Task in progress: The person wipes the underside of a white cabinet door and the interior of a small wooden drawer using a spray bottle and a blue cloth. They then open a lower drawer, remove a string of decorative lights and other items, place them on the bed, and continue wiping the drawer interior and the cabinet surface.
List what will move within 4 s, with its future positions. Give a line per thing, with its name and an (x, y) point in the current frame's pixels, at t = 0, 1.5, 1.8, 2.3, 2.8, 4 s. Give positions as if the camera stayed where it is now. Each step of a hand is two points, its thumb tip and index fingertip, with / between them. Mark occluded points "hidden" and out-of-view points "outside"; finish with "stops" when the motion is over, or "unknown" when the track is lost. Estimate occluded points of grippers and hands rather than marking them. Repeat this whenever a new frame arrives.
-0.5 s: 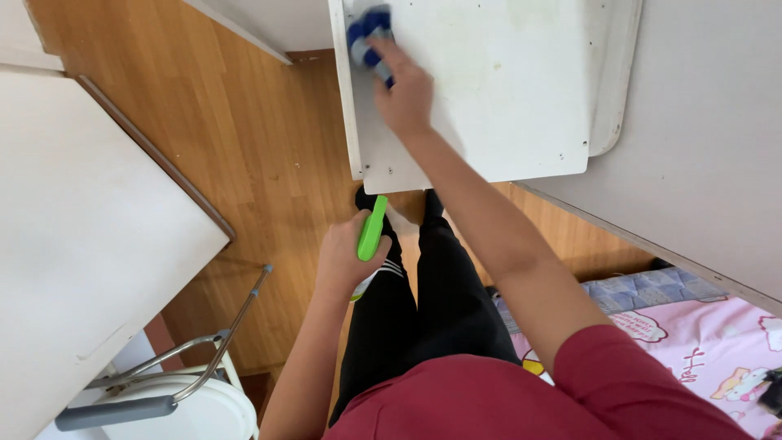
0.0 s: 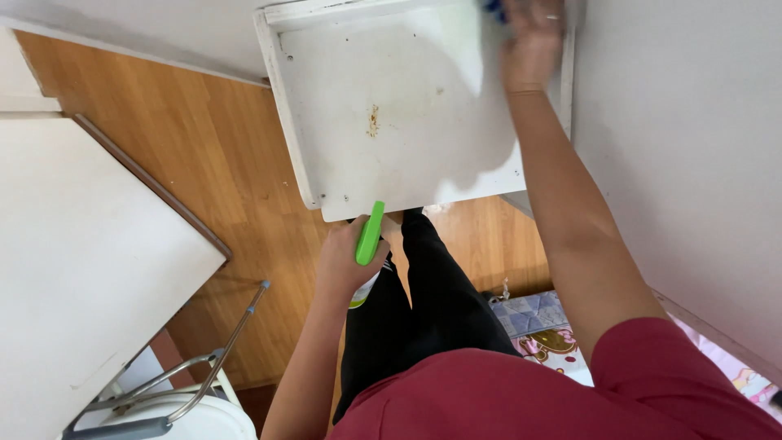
blue and grey cloth: (499, 12) (455, 55) (354, 172) (314, 94) (335, 94) (465, 153)
spray bottle with green trigger: (368, 251) (325, 246) (311, 252) (306, 266) (313, 248) (311, 275)
left hand: (382, 244)/(366, 247) (340, 234)/(320, 242) (325, 239)/(308, 245) (320, 254)/(304, 255) (330, 231)/(311, 240) (331, 263)/(310, 273)
right hand: (523, 43)/outside (441, 73)/(459, 48) (365, 190)/(342, 183) (316, 125)/(294, 98) (347, 123)/(324, 102) (464, 182)/(462, 153)

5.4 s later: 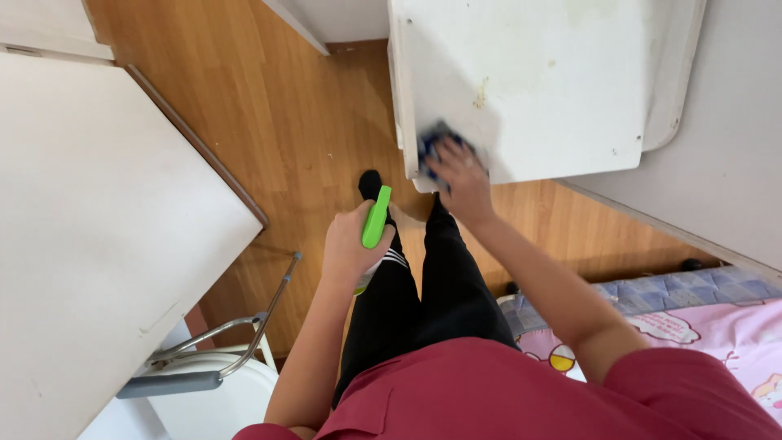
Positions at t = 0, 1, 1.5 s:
blue and grey cloth: (442, 153) (594, 144) (523, 252)
spray bottle with green trigger: (373, 236) (433, 260) (460, 304)
left hand: (386, 231)/(377, 228) (451, 248)/(445, 244) (480, 306)/(471, 282)
right hand: (437, 176)/(424, 158) (574, 166)/(590, 138) (535, 248)/(524, 232)

